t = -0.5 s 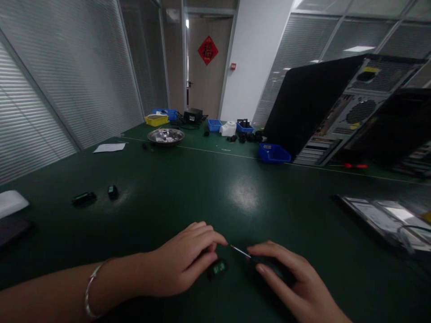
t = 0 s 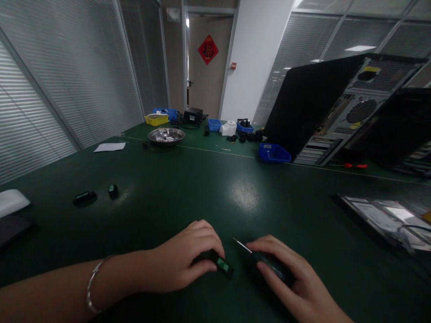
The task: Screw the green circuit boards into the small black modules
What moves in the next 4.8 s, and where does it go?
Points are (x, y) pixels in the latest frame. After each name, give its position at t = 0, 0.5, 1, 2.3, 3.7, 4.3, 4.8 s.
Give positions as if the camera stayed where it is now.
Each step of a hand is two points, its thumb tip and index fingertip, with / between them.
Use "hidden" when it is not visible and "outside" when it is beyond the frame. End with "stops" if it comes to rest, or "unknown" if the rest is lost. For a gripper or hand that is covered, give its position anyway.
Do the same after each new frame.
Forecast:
green-handled screwdriver: (264, 262) (265, 274) (267, 277) (270, 243) (246, 264) (252, 290) (256, 286)
small black module: (220, 263) (213, 248) (215, 253) (219, 266) (213, 266) (211, 269) (150, 203)
small green circuit board: (223, 265) (223, 251) (222, 256) (237, 249) (221, 267) (218, 272) (154, 200)
left hand: (215, 268)/(226, 264) (217, 256)/(226, 248) (218, 262)/(227, 254) (220, 298)/(223, 257) (213, 286)/(217, 260) (215, 285)/(223, 264) (156, 210)/(162, 198)
right hand: (258, 264)/(246, 251) (257, 276)/(241, 264) (256, 282)/(242, 273) (272, 249)/(262, 237) (229, 269)/(223, 265) (233, 289)/(219, 283) (238, 288)/(226, 285)

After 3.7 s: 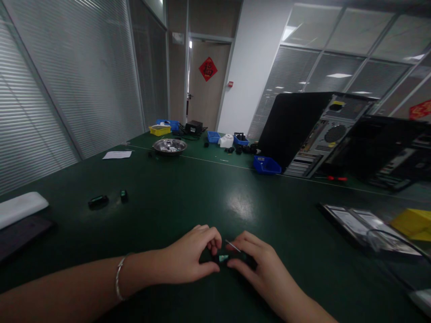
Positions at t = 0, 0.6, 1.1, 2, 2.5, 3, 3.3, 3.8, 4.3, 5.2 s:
green-handled screwdriver: (244, 256) (248, 274) (251, 272) (250, 266) stops
small black module: (217, 258) (215, 261) (162, 207) (134, 184) stops
small green circuit board: (224, 258) (221, 261) (165, 204) hidden hidden hidden hidden hidden hidden hidden
left hand: (217, 275)/(220, 254) (219, 273)/(225, 256) (167, 212)/(171, 203) (139, 186)/(141, 181) (138, 186)/(140, 183) (137, 184)/(139, 180) (138, 182)/(141, 179) (134, 184)/(140, 182) (134, 186)/(140, 183) (134, 186)/(141, 180)
right hand: (230, 261)/(225, 258) (234, 275)/(222, 270) (238, 273)/(228, 272) (236, 268)/(227, 264) (238, 269)/(228, 267) stops

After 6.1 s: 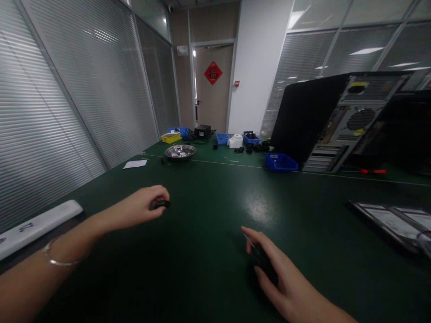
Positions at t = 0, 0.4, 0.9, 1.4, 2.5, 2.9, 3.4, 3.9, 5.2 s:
green-handled screwdriver: (261, 257) (261, 246) (255, 246) (259, 253) (259, 235) (258, 246) (255, 251) (255, 252) (252, 228)
small black module: (160, 204) (222, 245) (220, 240) (221, 239) (221, 248) (223, 243) stops
small green circuit board: hidden (225, 246) (223, 244) (224, 242) (223, 251) (224, 247) (223, 245) (224, 247) (237, 224)
left hand: (164, 210)/(167, 206) (224, 264)/(230, 247) (222, 251)/(226, 245) (222, 248)/(227, 241) (213, 249)/(237, 250) (219, 253)/(226, 244) (218, 249)/(219, 246) (218, 252)/(220, 244) (222, 261)/(228, 245)
right hand: (258, 271)/(246, 231) (259, 252)/(242, 230) (253, 251)/(240, 236) (252, 254)/(236, 244) (261, 244)/(251, 223) (256, 251)/(243, 237) (255, 254)/(241, 249) (252, 255)/(239, 248) (247, 231)/(239, 224)

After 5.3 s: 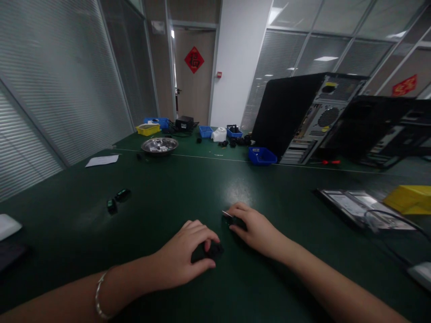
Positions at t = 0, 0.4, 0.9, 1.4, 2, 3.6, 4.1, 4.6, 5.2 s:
green-handled screwdriver: (237, 222) (239, 227) (230, 250) (232, 251) (241, 239) (240, 237) (240, 237) (241, 236) (242, 218)
small black module: (213, 250) (210, 252) (211, 249) (211, 247) (90, 215) (93, 211) stops
small black module: (112, 206) (112, 206) (112, 206) (112, 206) (112, 206) (112, 206) (137, 210) (169, 215) (215, 224)
small green circuit board: (228, 223) (228, 228) (216, 246) (155, 229) (90, 211) hidden hidden (91, 208) (91, 208)
left hand: (214, 266)/(220, 248) (214, 268)/(220, 249) (213, 264)/(218, 241) (207, 259)/(216, 246) (91, 212)/(88, 208) unknown
right hand: (234, 227)/(225, 221) (229, 231)/(226, 229) (225, 254)/(217, 255) (234, 251)/(213, 242) (233, 239)/(222, 237) (232, 241)/(222, 235) (232, 241)/(223, 236) (233, 239)/(223, 234) (235, 224)/(230, 209)

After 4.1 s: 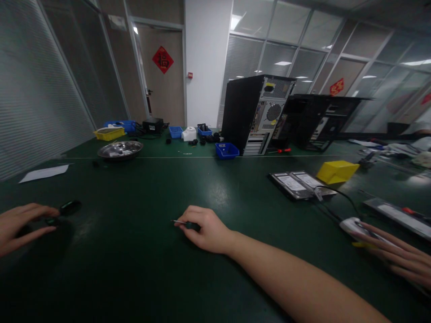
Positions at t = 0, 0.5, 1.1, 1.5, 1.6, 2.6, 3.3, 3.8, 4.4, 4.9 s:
green-handled screwdriver: (190, 225) (191, 224) (194, 208) (191, 211) (190, 210) (186, 215) (190, 218) stops
small black module: (81, 220) (116, 218) (169, 219) (166, 222) (167, 221) (167, 223) (164, 222) stops
right hand: (182, 231)/(174, 227) (182, 229)/(173, 226) (188, 215)/(182, 201) (186, 214)/(177, 208) (186, 213)/(177, 208) (184, 219)/(177, 217) (184, 221)/(176, 221) (183, 223)/(170, 219) stops

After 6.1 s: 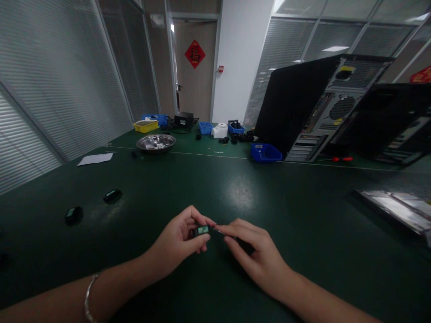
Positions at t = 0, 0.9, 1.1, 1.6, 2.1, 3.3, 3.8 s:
left hand: (212, 237)/(205, 227) (211, 239)/(213, 225) (209, 230)/(208, 221) (210, 229)/(213, 220) (208, 230)/(215, 219) (212, 236)/(216, 227) (213, 235)/(217, 226)
right hand: (228, 240)/(212, 230) (225, 249)/(209, 236) (227, 244)/(211, 231) (227, 240)/(212, 231) stops

